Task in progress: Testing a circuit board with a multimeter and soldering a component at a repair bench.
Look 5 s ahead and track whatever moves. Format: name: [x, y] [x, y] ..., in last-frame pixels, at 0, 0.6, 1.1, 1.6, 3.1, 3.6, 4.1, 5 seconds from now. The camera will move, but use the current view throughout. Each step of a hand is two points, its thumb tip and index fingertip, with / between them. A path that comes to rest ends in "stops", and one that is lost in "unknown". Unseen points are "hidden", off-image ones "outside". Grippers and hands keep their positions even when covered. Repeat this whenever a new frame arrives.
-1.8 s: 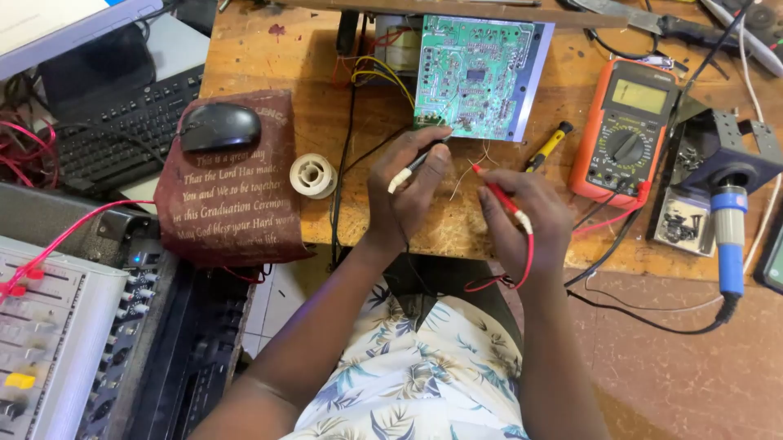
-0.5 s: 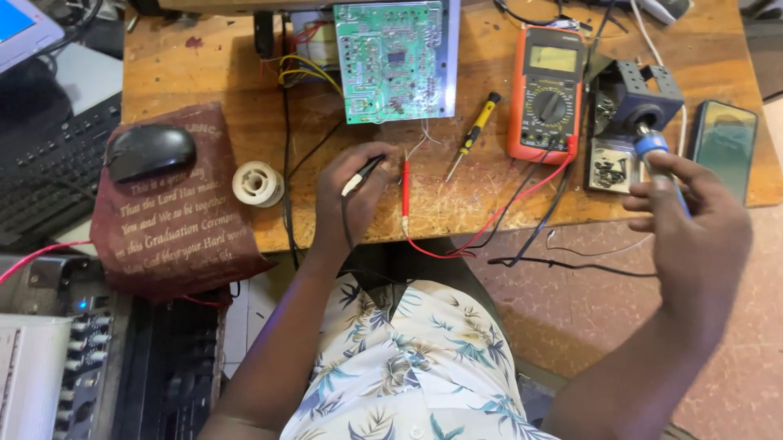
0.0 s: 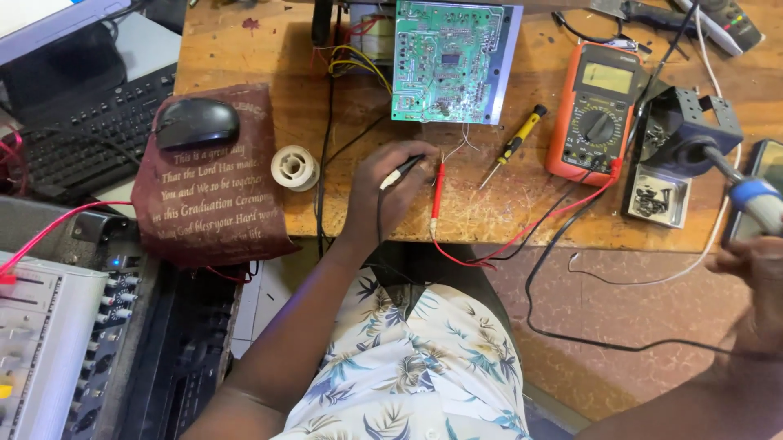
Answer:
blue and grey soldering iron: [752, 196] [586, 165] [547, 154] [547, 152] [546, 153] [537, 149] stops
right hand: [762, 248]/[764, 226] [642, 195]/[614, 171] [596, 168]/[572, 163] [595, 166]/[573, 162] [593, 166]/[571, 161] [587, 163]/[563, 156] stops

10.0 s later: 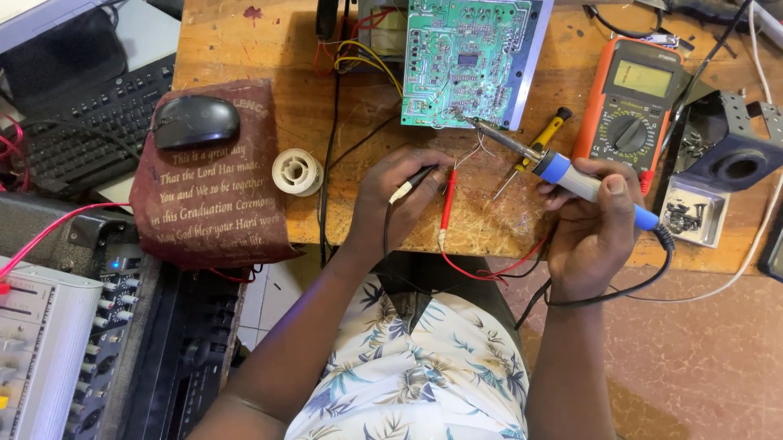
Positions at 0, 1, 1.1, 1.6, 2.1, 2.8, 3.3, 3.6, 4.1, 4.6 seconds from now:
blue and grey soldering iron: [554, 169] [549, 168] [550, 168] [547, 168] [545, 169] [542, 168] [541, 168] [537, 169] [530, 168] [551, 168]
right hand: [612, 180]/[580, 172] [606, 180]/[574, 171] [606, 180]/[574, 170] [605, 179]/[571, 170] [600, 181]/[568, 172] [598, 182]/[567, 170] [597, 181]/[565, 169] [592, 181]/[564, 170] [588, 182]/[565, 167] [609, 178]/[578, 169]

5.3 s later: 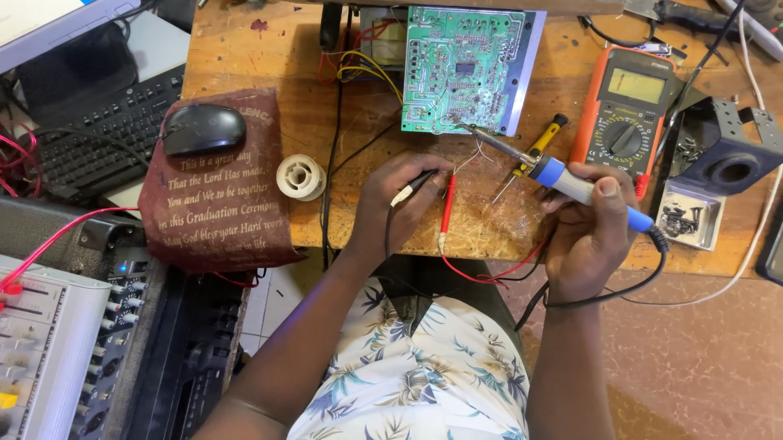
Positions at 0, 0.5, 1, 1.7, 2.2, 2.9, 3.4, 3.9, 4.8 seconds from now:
blue and grey soldering iron: [549, 172] [549, 172] [546, 173] [566, 170] [552, 172] [536, 171] [545, 172] [558, 172] [561, 173]
right hand: [606, 183]/[578, 175] [606, 183]/[578, 175] [602, 184]/[575, 177] [623, 183]/[590, 174] [609, 181]/[581, 175] [592, 184]/[568, 172] [603, 180]/[573, 175] [614, 181]/[581, 173] [616, 184]/[584, 176]

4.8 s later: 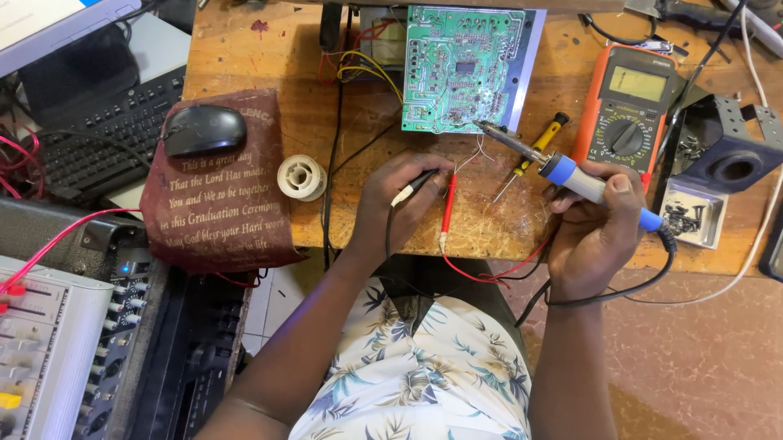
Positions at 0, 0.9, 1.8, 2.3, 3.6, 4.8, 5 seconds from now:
blue and grey soldering iron: [560, 171] [559, 172] [570, 170] [568, 168] [567, 164] [567, 166] [575, 164]
right hand: [616, 182]/[584, 175] [615, 183]/[585, 175] [624, 182]/[593, 173] [623, 181]/[594, 172] [628, 178]/[594, 168] [624, 181]/[593, 172] [631, 181]/[599, 171]

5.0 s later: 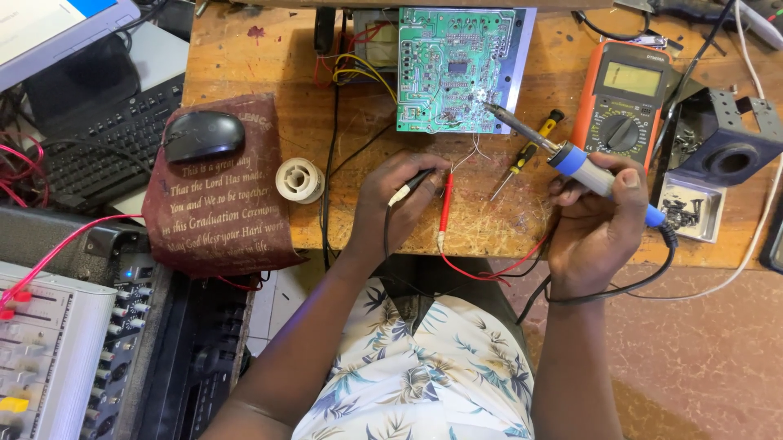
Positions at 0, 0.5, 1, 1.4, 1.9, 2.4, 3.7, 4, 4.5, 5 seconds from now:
blue and grey soldering iron: [569, 160] [564, 161] [561, 161] [557, 163] [561, 162] [558, 166] [561, 167] [560, 167] [558, 168] [554, 171]
right hand: [625, 175]/[594, 166] [623, 174]/[592, 165] [617, 175]/[588, 167] [614, 177]/[585, 168] [618, 176]/[587, 167] [612, 178]/[585, 170] [615, 179]/[587, 172] [615, 181]/[588, 173] [611, 182]/[584, 175] [605, 182]/[580, 176]

